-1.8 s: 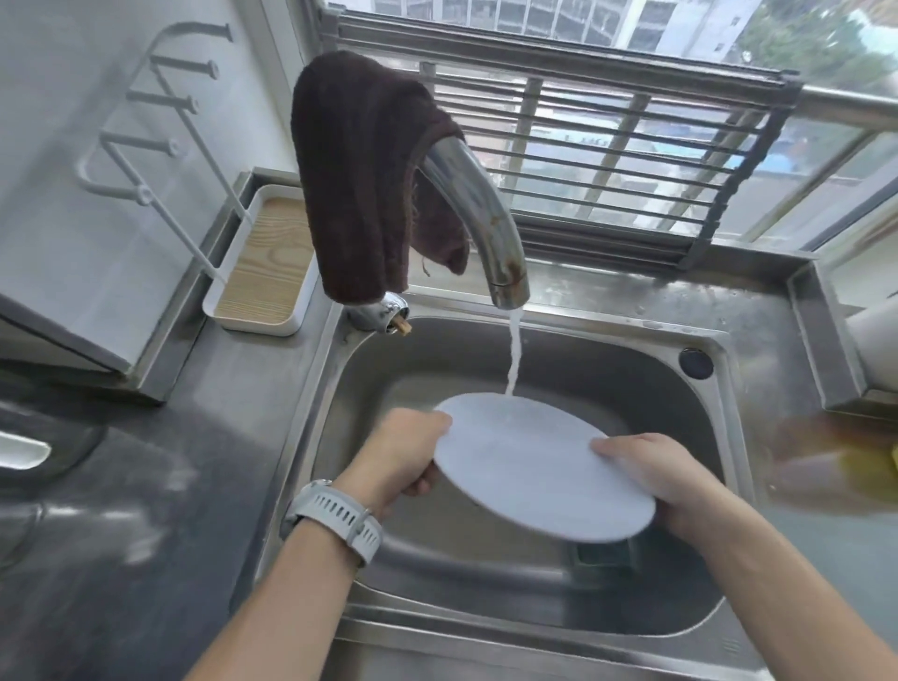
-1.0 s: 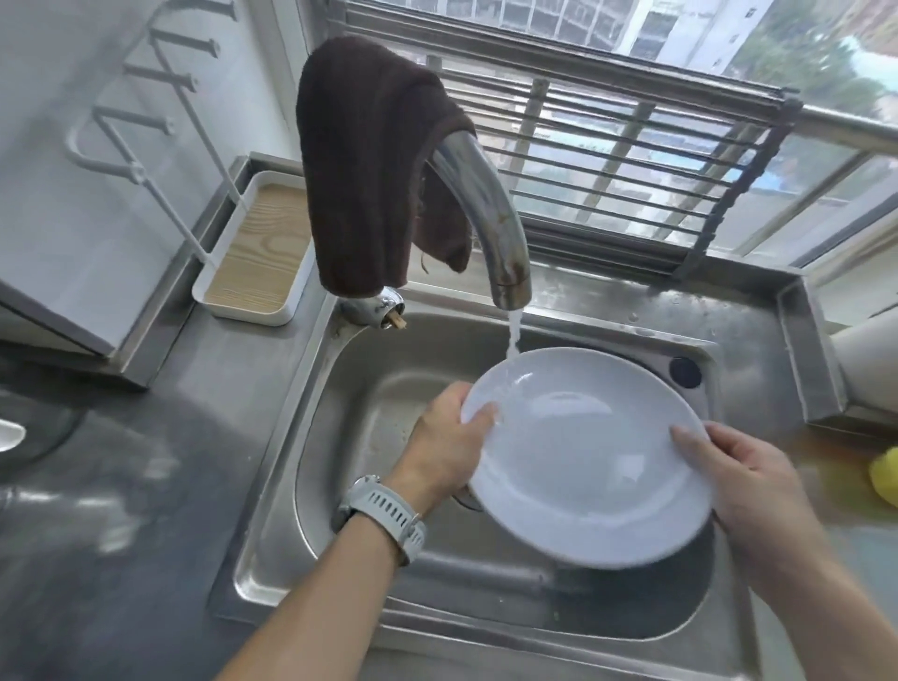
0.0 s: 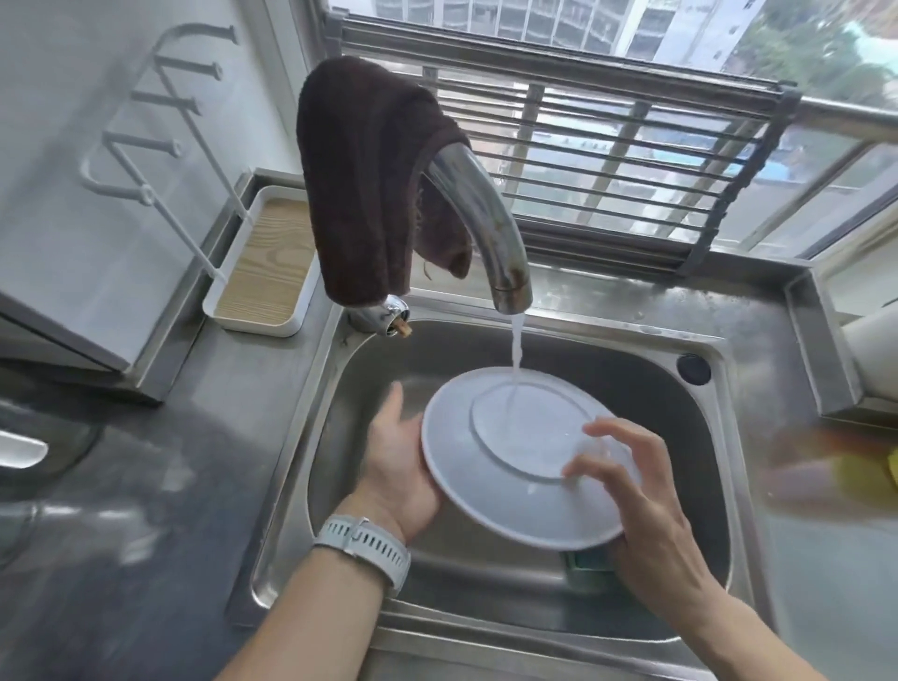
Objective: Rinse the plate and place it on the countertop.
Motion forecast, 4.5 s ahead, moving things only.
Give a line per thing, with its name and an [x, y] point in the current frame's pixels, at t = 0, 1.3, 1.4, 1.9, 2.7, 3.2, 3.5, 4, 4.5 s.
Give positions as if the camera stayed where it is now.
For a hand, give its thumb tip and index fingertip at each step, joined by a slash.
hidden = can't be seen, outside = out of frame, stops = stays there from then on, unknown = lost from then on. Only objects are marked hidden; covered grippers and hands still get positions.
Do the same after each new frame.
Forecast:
white round plate: [529, 456] [518, 448] [537, 446] [534, 459] outside outside outside outside outside
left hand: [416, 386]/[480, 397] [420, 401]/[421, 437] [423, 412]/[439, 442] [436, 436]/[443, 428] [487, 572]/[522, 574] [475, 572]/[505, 566] [481, 600]/[509, 580] [637, 654]/[654, 587] outside/[897, 675]
right hand: [594, 514]/[565, 470] [584, 407]/[566, 401] [592, 426]/[579, 422] [606, 532]/[569, 464] [804, 630]/[796, 623] [807, 655]/[789, 634] [790, 660]/[776, 663] outside outside

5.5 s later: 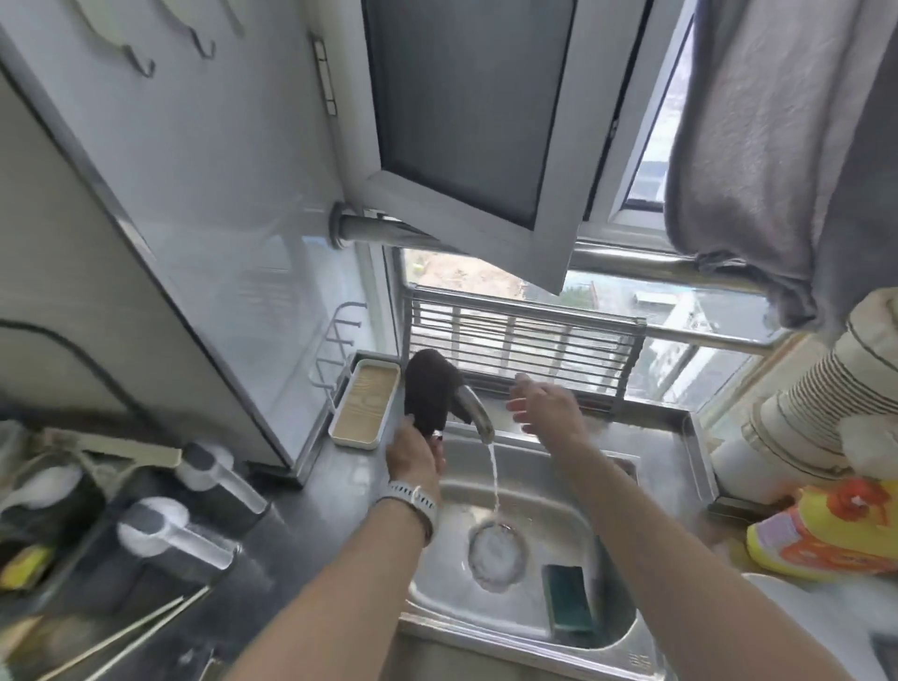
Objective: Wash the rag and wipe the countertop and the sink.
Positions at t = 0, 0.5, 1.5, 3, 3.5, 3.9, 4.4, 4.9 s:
dark brown rag: [431, 389] [433, 392] [499, 504] [505, 486] [496, 501] [506, 523] [518, 544] [515, 546]
left hand: [420, 423]/[439, 430] [417, 405]/[425, 416] [462, 508]/[451, 504] [475, 477]/[490, 444] [483, 505]/[478, 501] [500, 541]/[489, 542] [520, 562]/[498, 571] [508, 564]/[503, 563]
right hand: [515, 375]/[503, 398] [455, 378]/[457, 383] [542, 483]/[552, 470] [494, 465]/[474, 483] [492, 517]/[505, 510] [518, 548]/[527, 535] [530, 560]/[529, 543] [580, 596]/[593, 587]

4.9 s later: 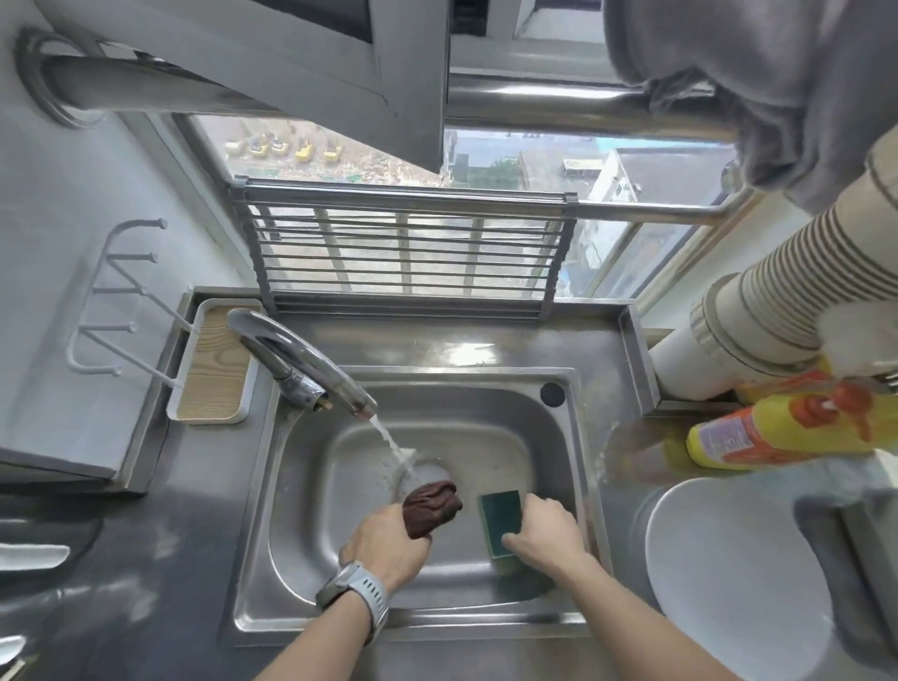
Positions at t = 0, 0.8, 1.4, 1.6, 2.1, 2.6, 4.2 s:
dark brown rag: [429, 508] [463, 474] [469, 474] [484, 479] [500, 477] [493, 462] [597, 414]
green and yellow sponge: [502, 524] [526, 344] [533, 346] stops
yellow dish soap pump bottle: [786, 428] [786, 428] [786, 428] [786, 428] [786, 428] [768, 414] [639, 331]
left hand: [423, 532]/[419, 527] [456, 495]/[453, 484] [468, 500]/[456, 497] [486, 508]/[473, 512] [501, 503]/[485, 514] [493, 487]/[478, 494] [597, 432]/[576, 425]
right hand: [512, 537]/[526, 520] [539, 368]/[534, 329] [564, 425]/[568, 398] [529, 542]/[535, 498] outside outside [695, 338]/[723, 330]

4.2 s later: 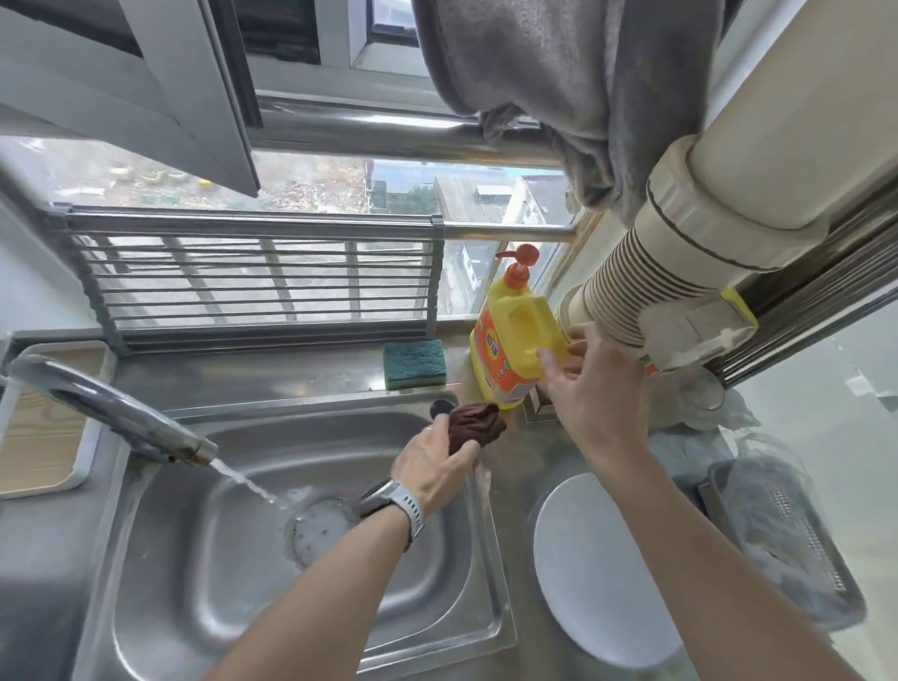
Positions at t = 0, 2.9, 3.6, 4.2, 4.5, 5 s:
white round plate: [617, 569] hidden [635, 485] [631, 478] stops
dark brown rag: [474, 425] [605, 554] outside [576, 548] [547, 580] [488, 527]
left hand: [473, 443]/[458, 439] [596, 614]/[608, 602] outside [570, 592]/[583, 549] [519, 668]/[538, 596] [469, 639]/[473, 617]

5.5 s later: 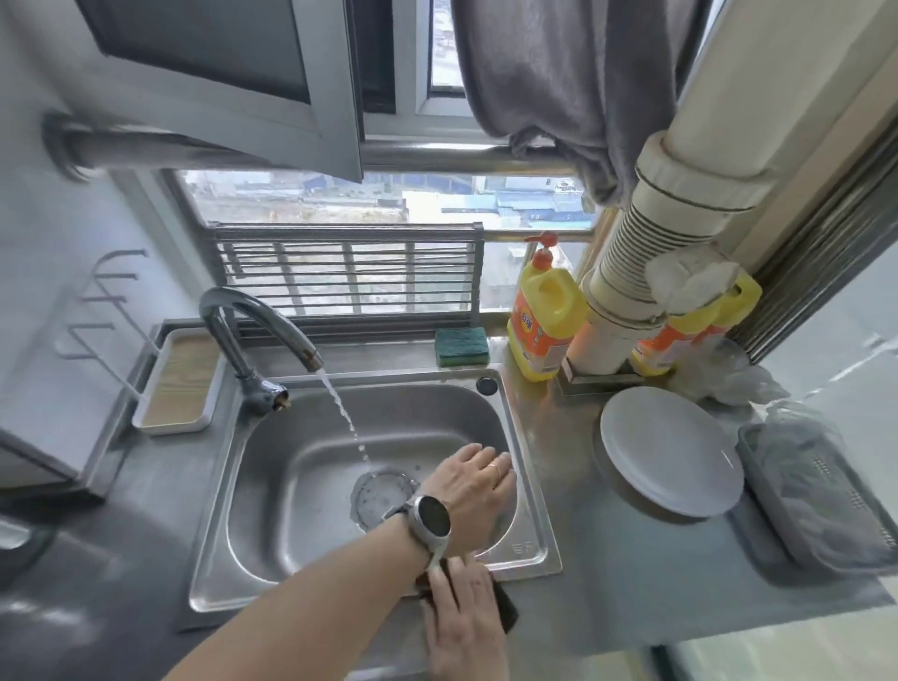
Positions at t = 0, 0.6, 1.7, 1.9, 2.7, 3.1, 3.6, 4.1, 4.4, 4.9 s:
dark brown rag: [480, 597] [578, 581] [249, 610] [179, 617] [178, 519] [109, 643] [134, 607] [232, 519] [390, 511] [264, 347]
left hand: [494, 498]/[499, 479] [417, 488]/[420, 481] [112, 537]/[115, 493] [121, 542]/[129, 499] [122, 560]/[122, 531] [82, 504]/[95, 485] [126, 472]/[124, 462] [218, 447]/[229, 436] [243, 482]/[244, 473] [249, 479]/[256, 468]
right hand: [429, 596]/[431, 573] [575, 573]/[595, 547] [225, 654]/[252, 582] [186, 659]/[189, 594] [181, 539]/[186, 496] [119, 679]/[73, 640] [156, 629]/[130, 591] [206, 527]/[224, 487] [391, 528]/[370, 521] [273, 349]/[262, 328]

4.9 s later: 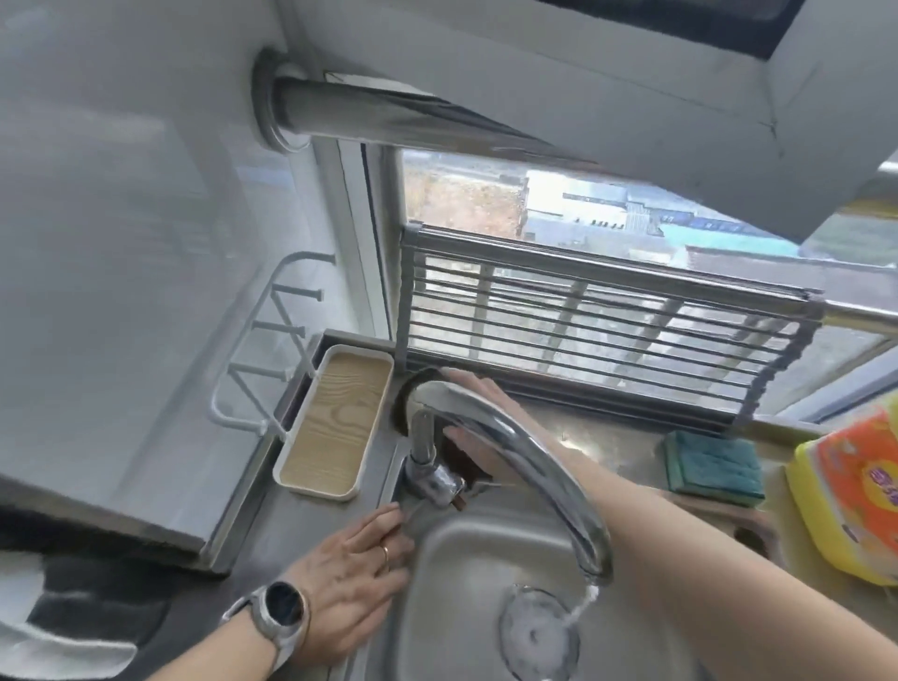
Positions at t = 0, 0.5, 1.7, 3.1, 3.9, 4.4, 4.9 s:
dark brown rag: [438, 418] [571, 438] [527, 631] outside [569, 533] [599, 510] [628, 578]
left hand: [386, 607]/[395, 587] [388, 585]/[375, 564] [375, 606]/[389, 571] outside outside outside outside
right hand: [451, 428]/[437, 387] [564, 447]/[587, 467] [535, 600]/[523, 593] outside [615, 555]/[602, 553] [609, 537]/[580, 531] [652, 604]/[667, 606]

